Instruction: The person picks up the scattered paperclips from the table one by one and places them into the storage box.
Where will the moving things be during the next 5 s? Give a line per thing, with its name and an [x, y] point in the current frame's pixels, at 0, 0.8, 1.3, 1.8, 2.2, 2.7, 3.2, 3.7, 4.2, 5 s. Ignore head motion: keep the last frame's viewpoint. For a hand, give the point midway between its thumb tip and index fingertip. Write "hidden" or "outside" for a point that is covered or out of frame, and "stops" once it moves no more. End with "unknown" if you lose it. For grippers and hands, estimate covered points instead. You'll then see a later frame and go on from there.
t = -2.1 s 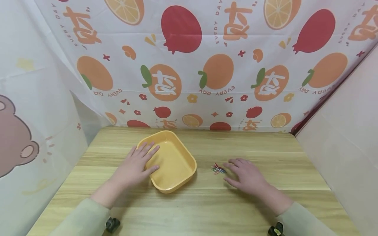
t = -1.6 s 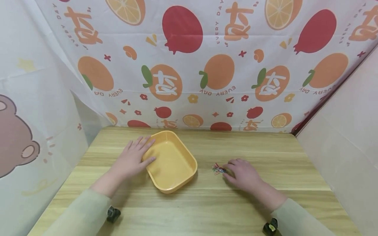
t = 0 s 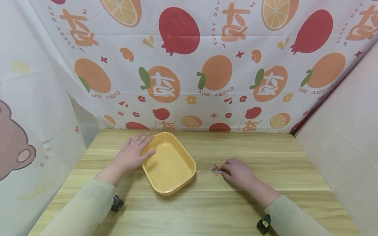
black paperclip: hidden hidden hidden hidden hidden hidden hidden [225, 167] [224, 164] [211, 155]
right hand: [211, 173] [212, 171] [212, 170] [213, 170] [213, 170] [213, 170] [213, 170] [215, 168] [214, 165] [200, 157]

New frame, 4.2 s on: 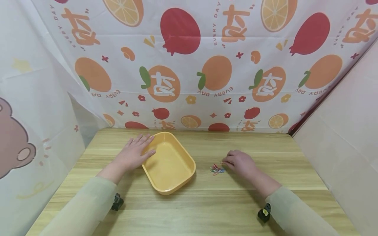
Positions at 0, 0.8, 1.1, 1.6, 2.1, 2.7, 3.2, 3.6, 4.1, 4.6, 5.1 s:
black paperclip: [223, 163] [211, 154] [200, 153] [178, 157] [171, 166] stops
right hand: [213, 164] [200, 156] [189, 154] [169, 159] [162, 166] [162, 171] [162, 169] [159, 165] [172, 158] [204, 163] [213, 169]

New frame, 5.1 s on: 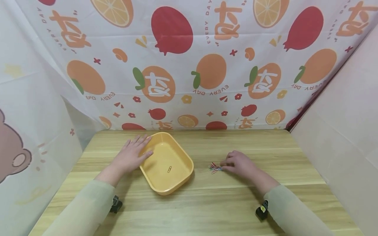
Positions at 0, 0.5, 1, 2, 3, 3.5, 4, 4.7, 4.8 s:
blue paperclip: [219, 170] [219, 170] [219, 170] [219, 170] [219, 170] [222, 170] [222, 170] [222, 162] [221, 161]

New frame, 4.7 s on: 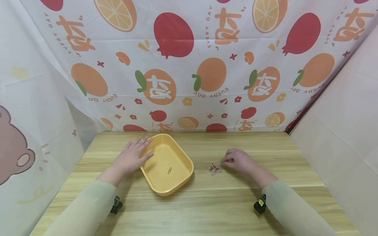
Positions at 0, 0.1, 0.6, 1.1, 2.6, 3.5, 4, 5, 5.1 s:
blue paperclip: [222, 163] [221, 162] [211, 155] [195, 153] [169, 172] stops
right hand: [212, 165] [211, 163] [202, 157] [187, 154] [160, 173] [159, 168] [167, 159] [209, 169] [210, 169]

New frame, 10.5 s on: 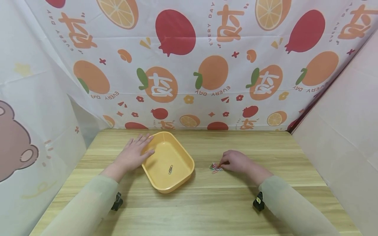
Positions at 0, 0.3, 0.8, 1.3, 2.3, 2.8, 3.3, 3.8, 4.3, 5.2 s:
red paperclip: [219, 165] [219, 166] [221, 161] [217, 156] [182, 152] [172, 160] [167, 169] stops
right hand: [210, 168] [211, 167] [212, 162] [209, 156] [173, 153] [163, 161] [159, 167] [159, 168] [156, 163] [198, 160]

